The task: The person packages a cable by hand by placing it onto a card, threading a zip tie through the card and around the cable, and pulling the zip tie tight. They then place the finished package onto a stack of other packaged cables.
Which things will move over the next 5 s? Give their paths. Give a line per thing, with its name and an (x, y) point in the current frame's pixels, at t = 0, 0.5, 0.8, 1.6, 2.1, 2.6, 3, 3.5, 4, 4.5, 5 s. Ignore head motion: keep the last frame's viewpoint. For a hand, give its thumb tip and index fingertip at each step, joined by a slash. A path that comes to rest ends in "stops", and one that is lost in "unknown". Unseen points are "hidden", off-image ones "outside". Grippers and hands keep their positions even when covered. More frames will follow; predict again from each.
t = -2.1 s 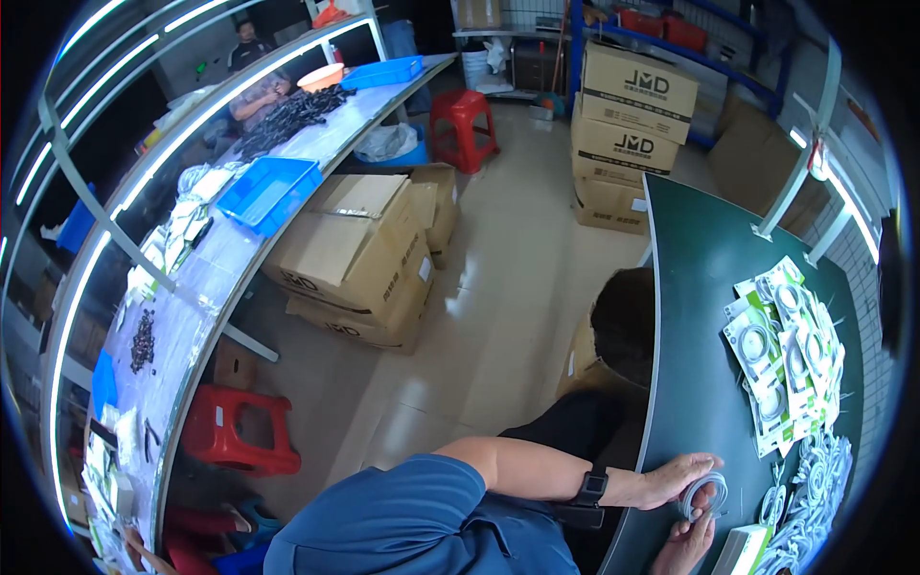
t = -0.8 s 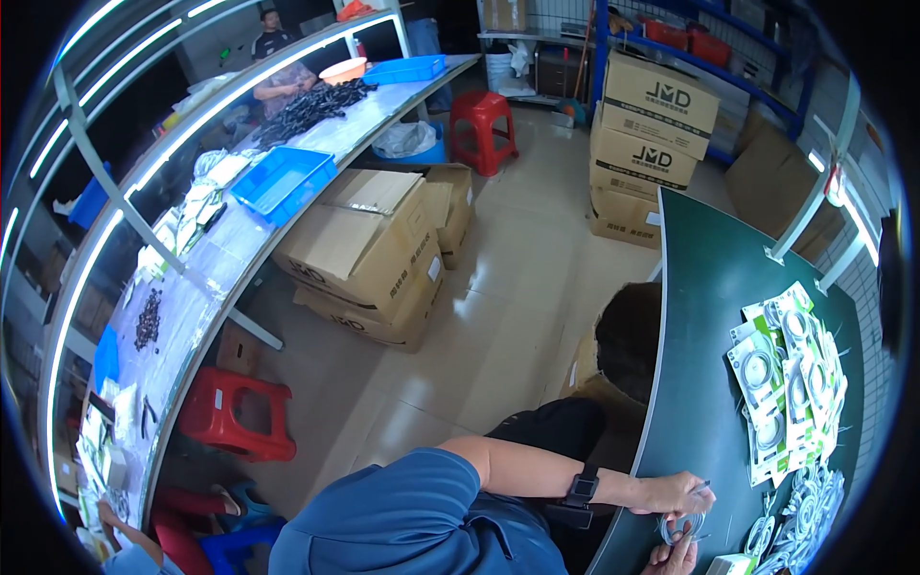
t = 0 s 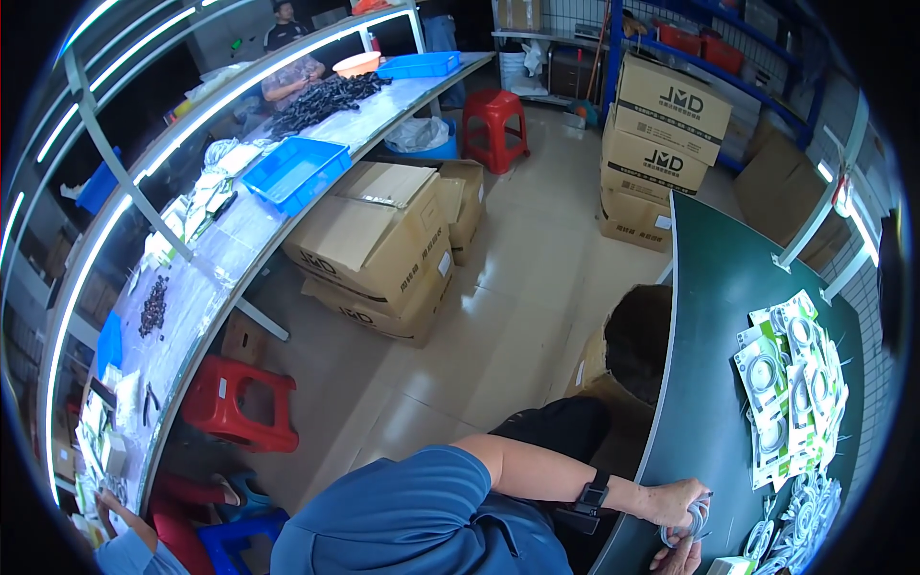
left hand: (685, 522)/(700, 510) (691, 527)/(698, 517) (691, 522)/(692, 517) (695, 517)/(685, 521) (704, 517)/(683, 518) (693, 523)/(678, 513) (684, 528)/(681, 514) (678, 530)/(693, 520) (691, 520)/(701, 523) (701, 521)/(692, 527) (679, 520)/(696, 507)

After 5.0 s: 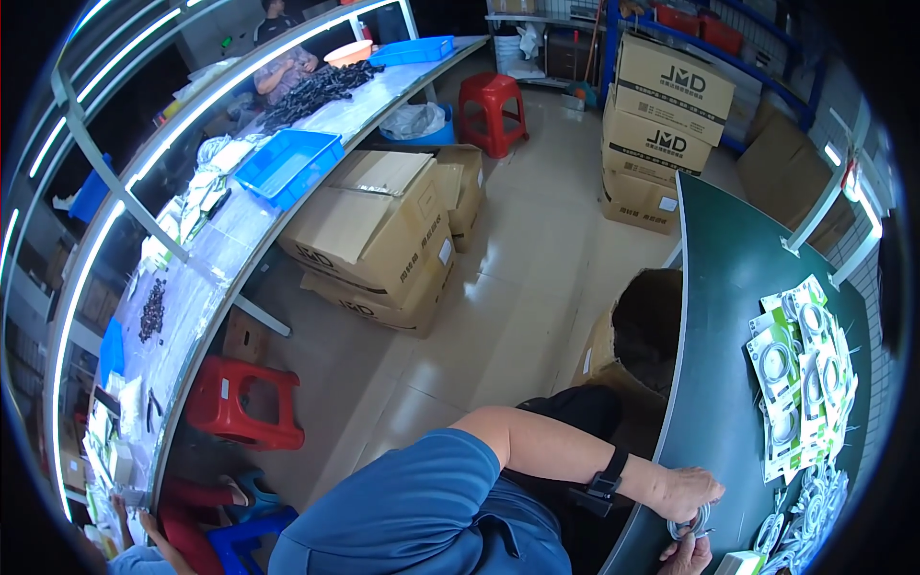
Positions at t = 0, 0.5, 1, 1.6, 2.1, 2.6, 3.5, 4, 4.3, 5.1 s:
coiled white USB cable: (690, 525) (689, 524) (690, 524) (687, 524) (685, 524) (687, 523) (686, 523) (685, 523) (693, 523) (709, 509)
left hand: (690, 515)/(707, 501) (687, 506)/(687, 506) (691, 506)/(687, 508) (684, 511)/(685, 510) (685, 510)/(686, 512) (687, 508)/(686, 509) (687, 510)/(688, 509) (688, 509)/(689, 509) (692, 511)/(719, 496) (670, 560)/(715, 530)
right hand: (692, 533)/(681, 530) (686, 536)/(673, 545) (689, 536)/(673, 547) (688, 535)/(672, 546) (686, 532)/(678, 526) (686, 531)/(676, 529) (683, 536)/(670, 538) (688, 531)/(672, 537) (692, 532)/(672, 548) (684, 541)/(689, 531)

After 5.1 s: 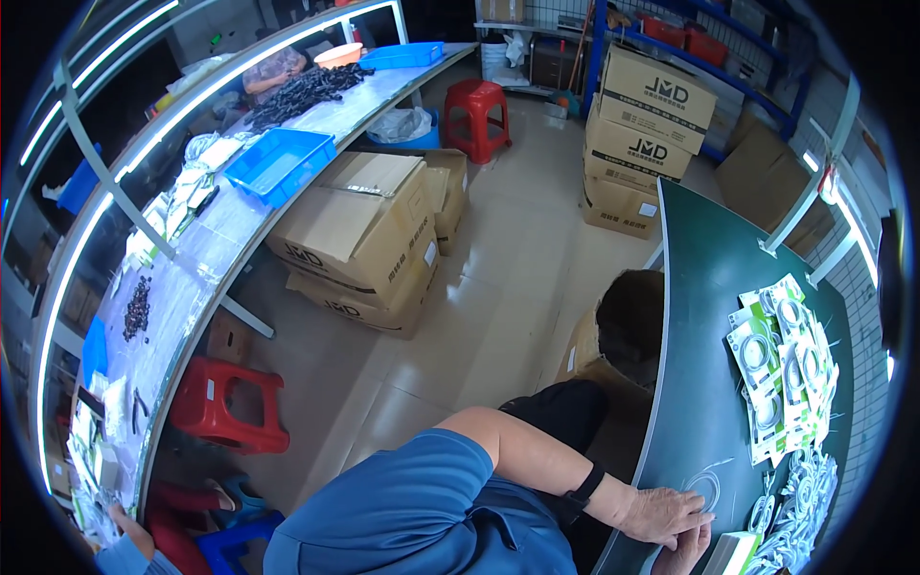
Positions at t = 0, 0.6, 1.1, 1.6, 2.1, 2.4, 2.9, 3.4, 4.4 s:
coiled white USB cable: (701, 492) (700, 499) (704, 498) (694, 541) outside outside outside outside outside
green and white packaging card: (742, 555) (742, 555) (742, 555) (742, 555) (742, 555) (742, 555) (742, 555) (742, 555) outside
left hand: (668, 543)/(710, 511) (677, 528)/(675, 523) (683, 535)/(677, 531) (665, 574)/(662, 569) outside outside outside outside outside
right hand: (680, 523)/(684, 514) (682, 525)/(701, 504) (699, 534)/(706, 517) (653, 567)/(682, 557) outside outside outside outside outside

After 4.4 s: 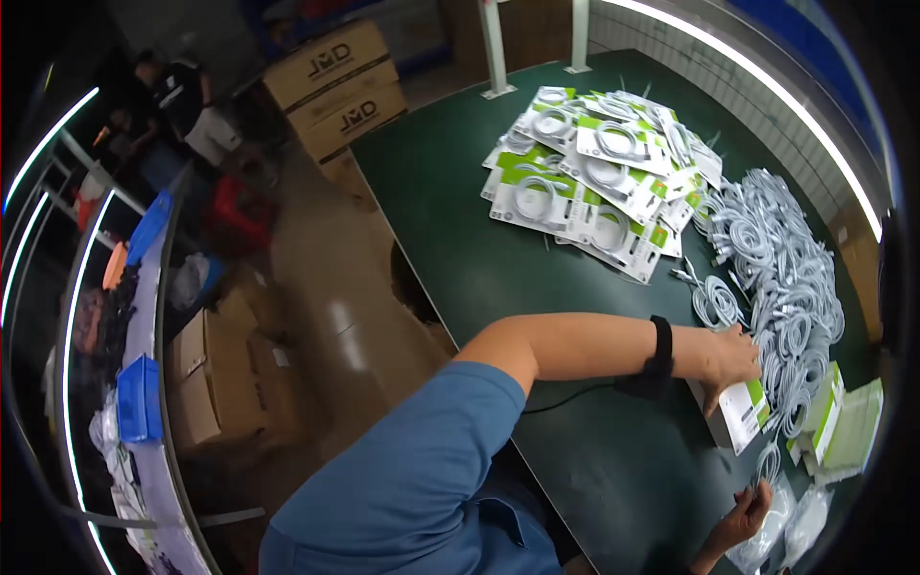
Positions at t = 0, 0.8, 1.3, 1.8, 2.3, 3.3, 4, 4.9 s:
coiled white USB cable: (766, 467) (771, 456) (776, 459) (733, 461) (737, 459) (702, 473) (702, 492) (751, 490)
green and white packaging card: (746, 410) (746, 399) (730, 458) (700, 498) (685, 484) (651, 458) (652, 468) (708, 475)
left hand: (698, 410)/(742, 373) (731, 390)/(733, 375) (713, 448)/(705, 438) (677, 488)/(674, 476) (674, 460)/(670, 450) (660, 453)/(662, 461) (647, 480)/(657, 478) (684, 474)/(691, 471)
right hand: (749, 488)/(759, 479) (759, 475)/(761, 475) (770, 479)/(769, 477) (714, 481)/(726, 476) (722, 475)/(731, 473) (681, 488)/(691, 489) (672, 511)/(681, 513) (719, 512)/(730, 510)

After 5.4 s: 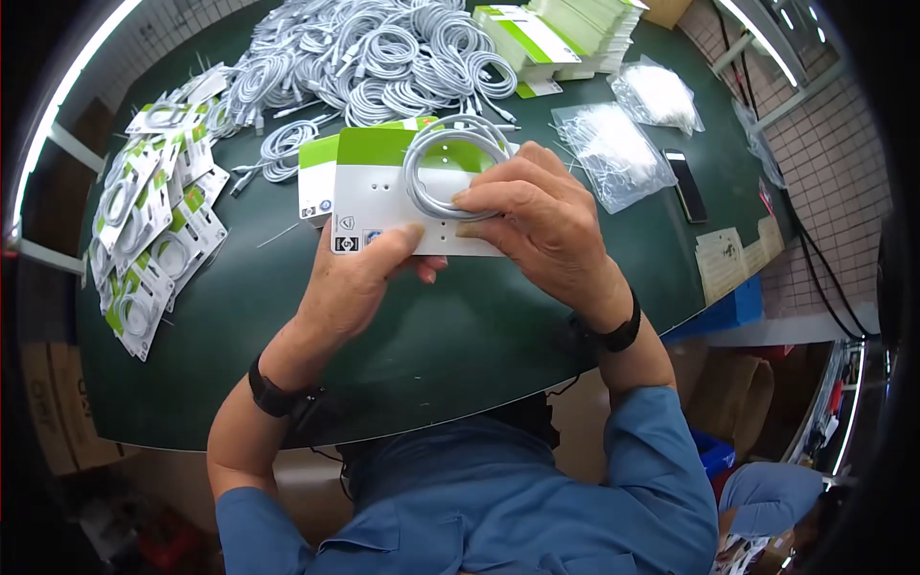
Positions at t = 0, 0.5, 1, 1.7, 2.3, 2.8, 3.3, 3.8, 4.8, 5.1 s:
coiled white USB cable: (456, 168) (437, 177) (424, 199) (418, 205) (415, 204) (427, 192) (396, 188) (346, 158) (325, 147) (333, 150)
green and white packaging card: (424, 193) (416, 200) (402, 213) (405, 222) (399, 218) (404, 201) (399, 203) (370, 171) (357, 160) (361, 161)
white zip tie: hidden (561, 180) (561, 180) (561, 180) (561, 180) (561, 180) (561, 180) (561, 180) (535, 195) (506, 209)
left hand: (410, 228)/(428, 202) (405, 224)/(431, 194) (414, 210)/(414, 202) (395, 203)/(406, 201) (400, 207)/(401, 200) (405, 212)/(397, 197) (375, 201)/(366, 183) (330, 163)/(321, 154) (313, 159)/(298, 141) (320, 161)/(304, 142)
right hand: (472, 228)/(465, 201) (452, 238)/(444, 212) (435, 274)/(431, 234) (433, 263)/(422, 235) (436, 262)/(415, 242) (439, 265)/(428, 244) (437, 257)/(433, 239) (572, 201)/(569, 185) (540, 202)/(544, 190) (510, 208)/(516, 201)

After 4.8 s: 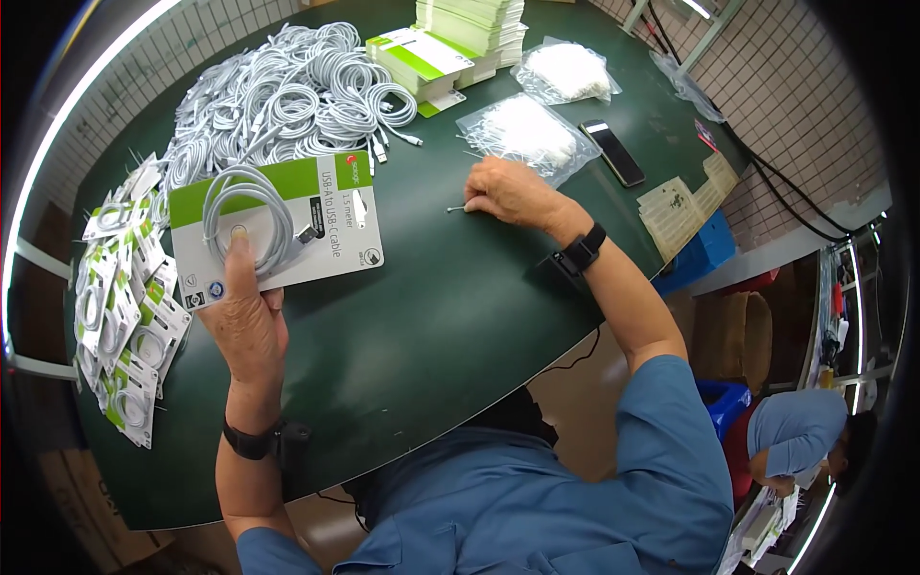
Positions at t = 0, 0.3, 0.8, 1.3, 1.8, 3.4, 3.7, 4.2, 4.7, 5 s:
coiled white USB cable: (247, 221) (253, 223) (396, 359) (471, 375) (506, 380) hidden hidden (211, 226) (267, 193) (284, 198)
green and white packaging card: (277, 226) (279, 226) (375, 337) (422, 371) (438, 395) (467, 394) (475, 361) (198, 243) (268, 201) (280, 203)
white zip tie: (457, 208) (427, 231) (398, 181) (381, 222) (381, 251) (423, 357) (421, 322) (202, 360) (253, 295) (274, 280)
left hand: (238, 236)/(225, 221) (243, 236)/(229, 222) (342, 355)/(338, 338) (398, 383)/(401, 359) (406, 402)/(414, 380) (445, 380)/(430, 373) (437, 347)/(420, 349) (217, 269)/(211, 253) (256, 223)/(246, 202) (269, 221)/(261, 201)
right hand: (470, 212)/(472, 200) (440, 227)/(444, 219) (402, 187)/(395, 179) (395, 223)/(398, 226) (415, 240)/(408, 232) (452, 356)/(443, 343) (444, 307)/(437, 290) (354, 239)/(347, 231) (330, 267)/(299, 272) (339, 272)/(309, 274)

